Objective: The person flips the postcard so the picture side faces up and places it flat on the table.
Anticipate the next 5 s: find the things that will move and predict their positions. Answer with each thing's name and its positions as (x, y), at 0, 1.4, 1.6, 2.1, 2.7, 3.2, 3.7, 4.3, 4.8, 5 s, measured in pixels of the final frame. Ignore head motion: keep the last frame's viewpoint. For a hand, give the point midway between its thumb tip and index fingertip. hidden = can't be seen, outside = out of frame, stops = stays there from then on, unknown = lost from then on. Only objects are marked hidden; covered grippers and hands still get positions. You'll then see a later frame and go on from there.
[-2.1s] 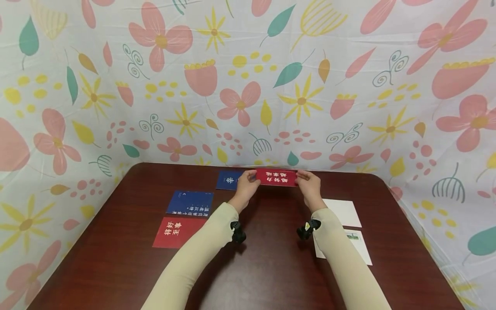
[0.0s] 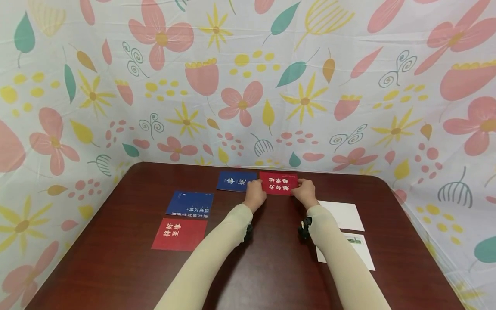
blue postcard with white back: (340, 215) (340, 215) (340, 215) (340, 215) (337, 215) (337, 215) (336, 212) (334, 201) stops
left hand: (271, 186) (291, 191) (301, 197) (317, 208) (325, 214) (324, 215) (322, 210) (321, 203) (321, 198) (320, 197)
right hand: (303, 185) (329, 186) (339, 189) (363, 206) (368, 214) (368, 213) (367, 210) (369, 198) stops

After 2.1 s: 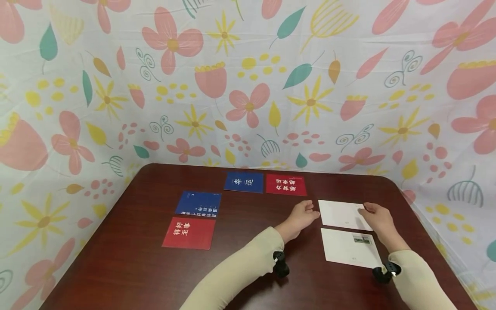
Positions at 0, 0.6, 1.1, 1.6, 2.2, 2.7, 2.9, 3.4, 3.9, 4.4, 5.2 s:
blue postcard with white back: (344, 215) (344, 215) (344, 215) (342, 211) (341, 200) (342, 199) (342, 199) (338, 202) (333, 203) (335, 207) (337, 210)
left hand: (324, 207) (331, 213) (331, 214) (328, 209) (328, 203) (328, 197) (327, 196) (323, 203) (319, 204) (323, 210) (324, 212)
right hand: (371, 206) (375, 214) (376, 213) (375, 210) (376, 198) (376, 197) (376, 197) (367, 201) (365, 204) (365, 207) (366, 212)

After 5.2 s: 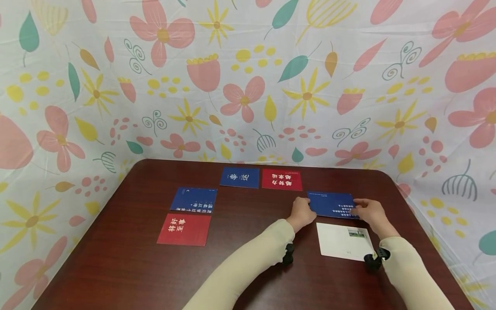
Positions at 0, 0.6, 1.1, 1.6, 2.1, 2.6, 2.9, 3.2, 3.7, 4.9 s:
green postcard with stamped white back: (346, 242) (346, 242) (346, 242) (346, 242) (345, 242) (344, 242) (344, 243) (346, 241) (346, 231) (347, 221)
left hand: (320, 207) (320, 209) (322, 210) (323, 218) (329, 238) (328, 237) (327, 238) (326, 236) (328, 227) (330, 223)
right hand: (362, 207) (361, 208) (366, 209) (373, 221) (375, 233) (373, 231) (374, 230) (374, 229) (375, 224) (384, 218)

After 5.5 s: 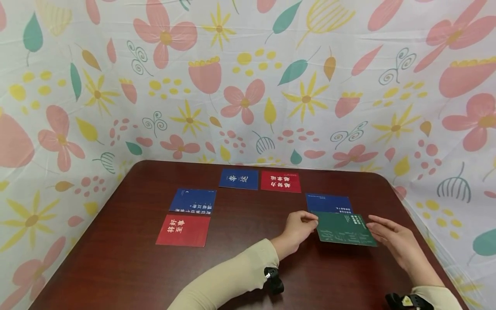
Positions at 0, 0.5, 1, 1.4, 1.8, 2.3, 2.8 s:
green postcard with stamped white back: (344, 229) (343, 231) (342, 239) (340, 239) (339, 239) (339, 239) hidden
left hand: (326, 221) (324, 221) (325, 230) stops
right hand: (377, 220) (370, 227) (370, 234) stops

